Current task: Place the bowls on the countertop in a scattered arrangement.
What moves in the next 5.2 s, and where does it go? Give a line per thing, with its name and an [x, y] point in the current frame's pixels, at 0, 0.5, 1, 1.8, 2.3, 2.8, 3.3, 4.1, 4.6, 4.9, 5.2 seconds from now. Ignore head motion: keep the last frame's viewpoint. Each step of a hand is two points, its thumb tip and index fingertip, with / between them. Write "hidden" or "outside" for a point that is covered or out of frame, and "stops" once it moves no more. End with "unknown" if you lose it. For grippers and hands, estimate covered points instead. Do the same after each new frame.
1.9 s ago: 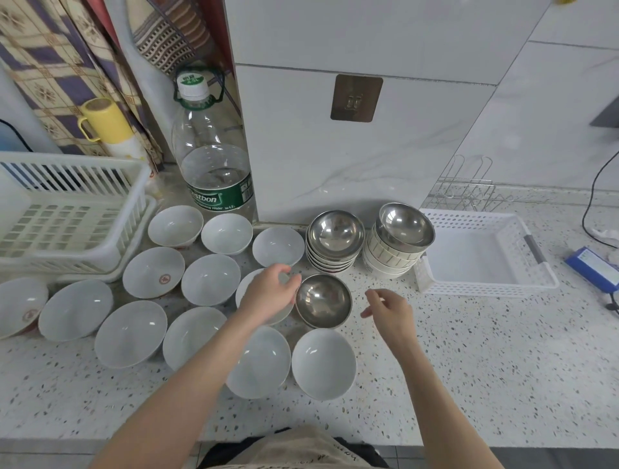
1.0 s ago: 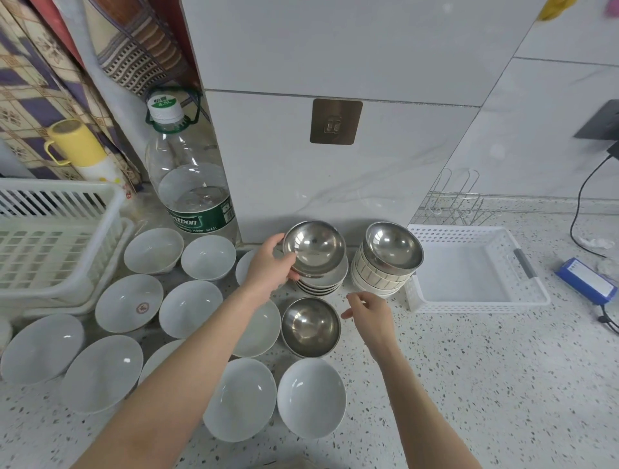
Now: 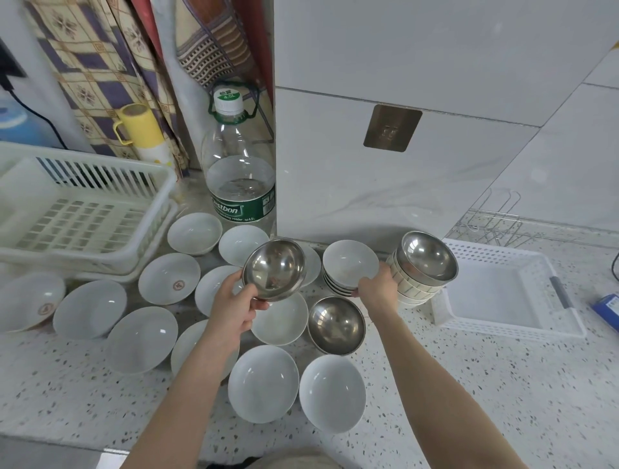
stainless steel bowl: [275, 269] [270, 285] [302, 326] [394, 337] [394, 330] stops
white ceramic bowl: [350, 264] [365, 274] [408, 371] [466, 363] [466, 370] [453, 388] [410, 403] [398, 404] stops
left hand: [258, 288]/[253, 270] [253, 301]/[251, 284] [274, 340]/[280, 315] [382, 344]/[365, 317] [383, 342]/[366, 306] [374, 347]/[353, 319] [341, 371]/[345, 370] [342, 372]/[348, 373] [347, 353]/[352, 351] [338, 337]/[342, 335] [332, 280]/[306, 269]
right hand: [367, 287]/[374, 266] [381, 305]/[391, 265] [414, 408]/[444, 377] [481, 395]/[490, 359] [482, 399]/[490, 361] [473, 423]/[481, 381] [440, 433]/[436, 387] [422, 425]/[426, 390] [437, 361]/[426, 344] [436, 358]/[428, 342] [433, 345]/[426, 332]

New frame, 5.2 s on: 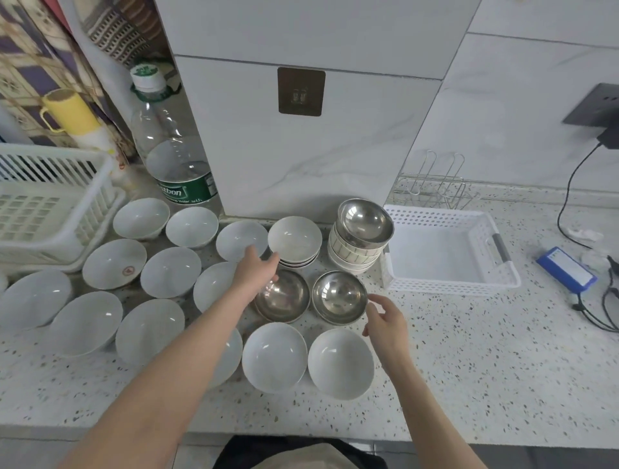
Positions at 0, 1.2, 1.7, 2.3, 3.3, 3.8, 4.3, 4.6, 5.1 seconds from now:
off-white ceramic bowl: [295, 239] [289, 232] [230, 224] [215, 246] [321, 291] [330, 320] [331, 330] [327, 336] [334, 341]
small bluish-white ceramic bowl: hidden [297, 260] [293, 241] [293, 240] [417, 314] [407, 315] [402, 316] [399, 313] [395, 310]
left hand: [276, 253]/[254, 245] [268, 247]/[276, 221] [221, 247]/[224, 228] [206, 269]/[210, 247] [314, 315]/[311, 294] [321, 348]/[315, 319] [322, 357]/[318, 328] [318, 362]/[312, 332] [321, 368]/[315, 335]
right hand: [370, 304]/[365, 293] [340, 291]/[336, 279] [302, 254]/[311, 260] [313, 261]/[313, 237] [441, 337]/[432, 307] [432, 334]/[426, 305] [426, 334]/[422, 306] [422, 331]/[418, 304] [412, 322]/[417, 307]

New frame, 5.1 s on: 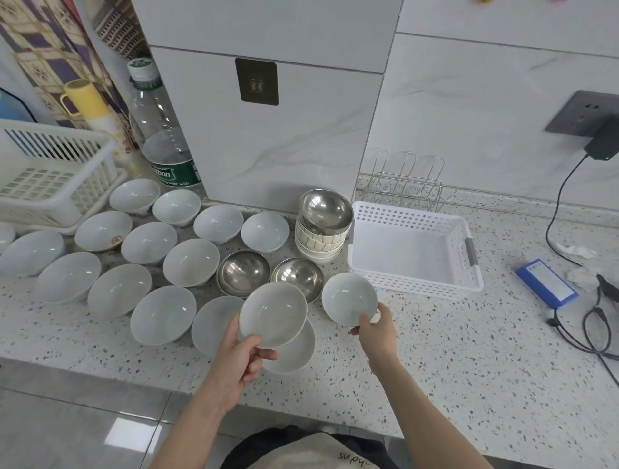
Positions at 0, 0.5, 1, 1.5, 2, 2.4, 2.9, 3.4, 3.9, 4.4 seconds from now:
off-white ceramic bowl: [273, 314] [331, 342] [353, 361] [346, 360] [346, 361] [346, 361] [345, 361] [348, 368] stops
stainless steel bowl: [325, 211] [325, 211] [325, 211] [325, 211] [325, 211] [325, 211] [325, 211] [325, 211] [325, 212] [310, 198]
left hand: [259, 339]/[258, 307] [308, 357]/[312, 315] [355, 389]/[330, 322] [347, 395]/[339, 330] [344, 394]/[334, 329] [342, 394]/[326, 324] [341, 396]/[326, 325] [307, 278]/[296, 261] [311, 214]/[307, 204] [289, 213]/[288, 189]
right hand: [363, 312]/[374, 300] [377, 332]/[359, 338] [383, 378]/[372, 361] [374, 376]/[366, 358] [374, 377]/[367, 359] [372, 375]/[366, 358] [375, 365]/[369, 360] [391, 303]/[386, 305] [374, 273]/[365, 276] [368, 246]/[360, 245]

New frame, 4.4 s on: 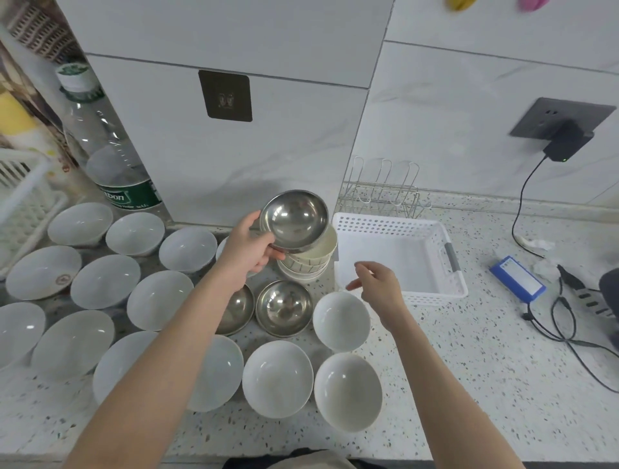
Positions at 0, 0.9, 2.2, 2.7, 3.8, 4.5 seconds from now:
stainless steel bowl: [294, 220] [254, 256] [356, 334] [348, 346] [397, 374] [428, 399]
cream bowl with line pattern: [314, 250] [326, 230] [416, 333] [409, 328] [414, 329] [414, 329]
left hand: [273, 239]/[268, 211] [237, 278]/[238, 255] [342, 358]/[330, 332] [332, 369]/[322, 344] [368, 390]/[362, 352] [440, 441]/[394, 364]
right hand: [359, 266]/[350, 265] [349, 256]/[340, 244] [435, 349]/[424, 321] [428, 344]/[419, 318] [441, 353]/[426, 356] [441, 394]/[433, 382]

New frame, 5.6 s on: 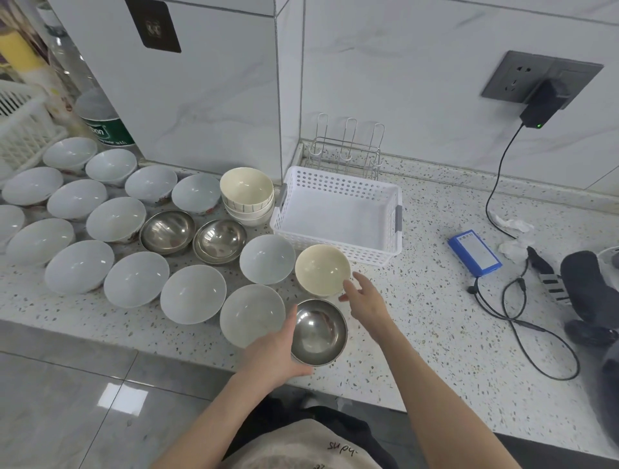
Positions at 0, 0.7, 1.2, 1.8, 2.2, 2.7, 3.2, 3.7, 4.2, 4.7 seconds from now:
cream bowl with line pattern: [247, 190] [247, 190] [247, 190] [247, 189] [227, 178] [185, 187] [184, 196] [229, 210] [297, 250] [301, 268]
small ivory ceramic bowl: hidden hidden hidden hidden [251, 197] [243, 190] [248, 182] [342, 204] [400, 278] [382, 285]
left hand: [313, 365]/[294, 297] [317, 364]/[295, 297] [255, 251]/[241, 232] [226, 196]/[233, 185] [204, 194]/[215, 174] [168, 207]/[177, 189] [168, 216]/[176, 196] [216, 235]/[221, 212] [289, 273]/[290, 255] [288, 295]/[291, 270]
right hand: [345, 279]/[352, 270] [341, 285]/[347, 268] [330, 234]/[339, 226] [288, 226]/[296, 219] [266, 217]/[269, 216] [253, 210]/[275, 197] [264, 206]/[277, 185] [353, 240]/[370, 214] [417, 306]/[423, 272] [401, 311]/[403, 278]

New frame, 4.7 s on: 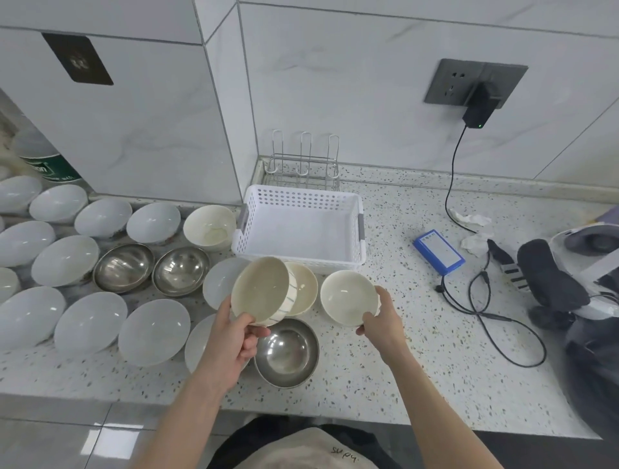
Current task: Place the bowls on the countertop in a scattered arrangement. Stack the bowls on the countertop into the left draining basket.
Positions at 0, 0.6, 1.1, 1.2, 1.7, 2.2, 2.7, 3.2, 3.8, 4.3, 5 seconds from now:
cream bowl with line pattern: [264, 291] [276, 302] [326, 335] [344, 345] [364, 359] [355, 359] [354, 357] [355, 356] [352, 355] [352, 355] hidden
left hand: [252, 321]/[254, 295] [259, 330]/[262, 299] [297, 353]/[310, 309] [313, 358]/[324, 313] [365, 381]/[341, 322] [356, 399]/[342, 329] [354, 397]/[340, 326] [354, 397]/[341, 324] [346, 378]/[332, 324] [201, 344]/[203, 352] outside
right hand: [371, 321]/[370, 286] [364, 314]/[371, 283] [378, 317]/[366, 322] [384, 325]/[368, 338] [390, 364]/[376, 354] [379, 364]/[367, 350] [374, 361]/[364, 349] [371, 358]/[363, 344] [376, 345]/[387, 328] [257, 320]/[249, 321] outside

